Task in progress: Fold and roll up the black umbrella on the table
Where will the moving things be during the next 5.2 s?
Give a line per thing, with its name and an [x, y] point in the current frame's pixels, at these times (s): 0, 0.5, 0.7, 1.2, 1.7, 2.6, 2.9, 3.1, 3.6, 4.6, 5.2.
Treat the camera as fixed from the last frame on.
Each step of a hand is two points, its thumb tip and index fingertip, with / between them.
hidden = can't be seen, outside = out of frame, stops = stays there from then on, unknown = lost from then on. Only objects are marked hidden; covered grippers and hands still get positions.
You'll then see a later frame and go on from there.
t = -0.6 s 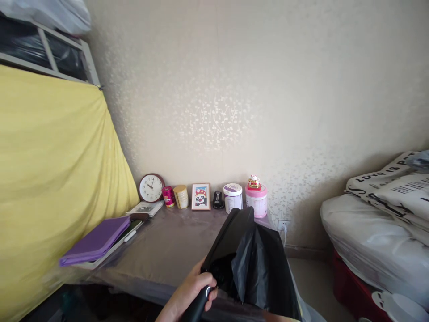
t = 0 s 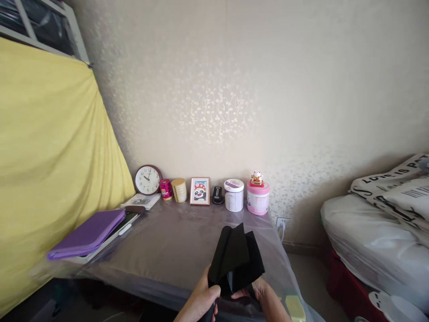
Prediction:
black folding umbrella: [233, 259] [241, 268] [242, 267] [241, 266] [239, 269] [236, 265] stops
left hand: [220, 290]/[218, 266] [221, 299]/[214, 264] [223, 298]/[215, 263] [223, 298]/[215, 264] [222, 303]/[217, 274] [225, 302]/[231, 273] [221, 300]/[231, 271] [221, 301]/[230, 270] [217, 304]/[226, 267] [219, 307]/[225, 266] [222, 306]/[225, 283]

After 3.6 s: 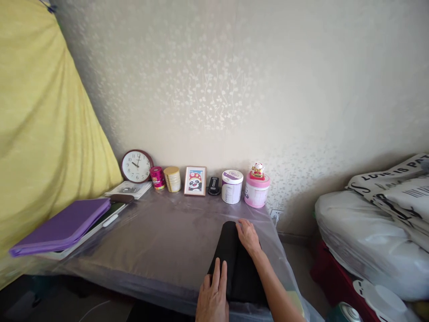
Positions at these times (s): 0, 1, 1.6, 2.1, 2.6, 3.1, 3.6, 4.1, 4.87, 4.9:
left hand: [214, 302]/[225, 263] [217, 306]/[224, 263] [219, 302]/[222, 278] [218, 295]/[216, 276] [226, 296]/[230, 269] [218, 304]/[230, 268] stops
right hand: [239, 224]/[237, 222] [253, 252]/[252, 254] [222, 238]/[223, 234] [218, 241]/[218, 237] [218, 249]/[212, 251] [222, 240]/[216, 241] [224, 225]/[220, 224] [260, 238]/[256, 242] [252, 243]/[251, 248] [251, 243]/[250, 248]

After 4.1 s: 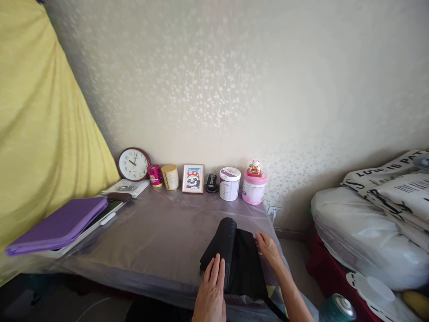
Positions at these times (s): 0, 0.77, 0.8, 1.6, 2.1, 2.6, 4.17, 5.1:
black folding umbrella: [233, 259] [233, 258] [233, 258] [229, 256] [229, 256] [227, 255] [231, 258] [229, 248]
left hand: [214, 295]/[225, 260] [215, 296]/[225, 261] [215, 296]/[225, 261] [215, 299]/[223, 265] [214, 299]/[215, 269] [222, 288]/[228, 262] [210, 299]/[220, 257] [209, 279]/[203, 242]
right hand: [257, 234]/[253, 237] [249, 238]/[247, 243] [248, 238]/[247, 243] [225, 225]/[226, 223] [218, 231]/[216, 230] [215, 237]/[211, 240] [247, 232]/[242, 231] unknown

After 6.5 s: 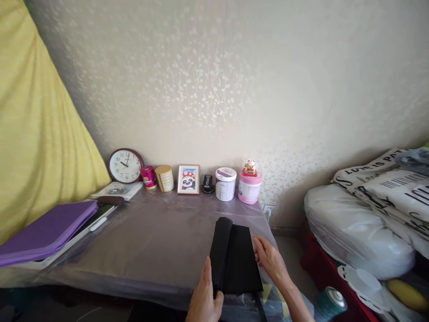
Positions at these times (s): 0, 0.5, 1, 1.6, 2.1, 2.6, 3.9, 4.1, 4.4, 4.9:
black folding umbrella: [233, 258] [230, 257] [229, 257] [229, 256] [228, 256] [228, 257] [227, 256] stops
left hand: [214, 294]/[206, 258] [215, 295]/[208, 258] [214, 295]/[213, 268] [217, 297]/[220, 262] [210, 297]/[216, 260] [207, 299]/[215, 260] [209, 297]/[216, 259] [209, 298]/[215, 260] [209, 300]/[216, 272] [208, 291]/[207, 268]
right hand: [256, 241]/[252, 241] [234, 235]/[233, 236] [215, 235]/[215, 232] [211, 241]/[206, 245] [212, 243]/[207, 247] [217, 219]/[213, 222] [239, 239]/[239, 244] [227, 233]/[227, 237] [217, 234]/[217, 232] [210, 237]/[207, 244]

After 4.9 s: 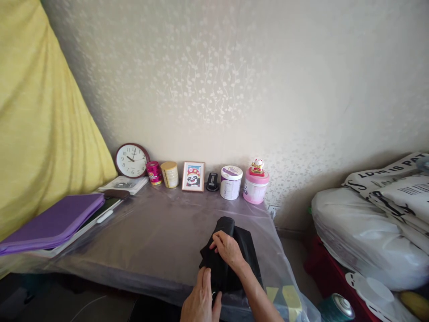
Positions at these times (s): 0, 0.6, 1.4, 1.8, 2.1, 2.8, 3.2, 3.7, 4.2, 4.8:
left hand: [212, 291]/[211, 267] [219, 288]/[222, 261] [216, 290]/[219, 258] [215, 289]/[216, 258] [216, 287]/[216, 259] [217, 287]/[215, 258] [212, 294]/[215, 260] [211, 294]/[215, 265] [210, 291]/[210, 266] [209, 293]/[211, 263]
right hand: [215, 236]/[212, 243] [213, 239]/[209, 248] [215, 234]/[211, 240] [218, 220]/[215, 225] [243, 221]/[240, 220] [246, 243]/[246, 245] [231, 236]/[230, 237] [220, 235]/[221, 229] [214, 238]/[211, 248] [214, 250]/[208, 250]

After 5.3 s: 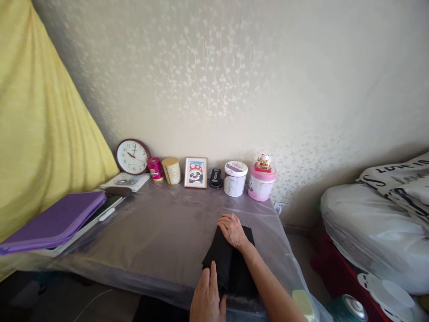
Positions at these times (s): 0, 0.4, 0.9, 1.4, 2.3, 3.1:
right hand: [221, 223]/[216, 227] [232, 214]/[228, 216] [254, 234]/[250, 231] [241, 240]/[241, 234] [217, 240]/[218, 233] [228, 244]/[228, 233]

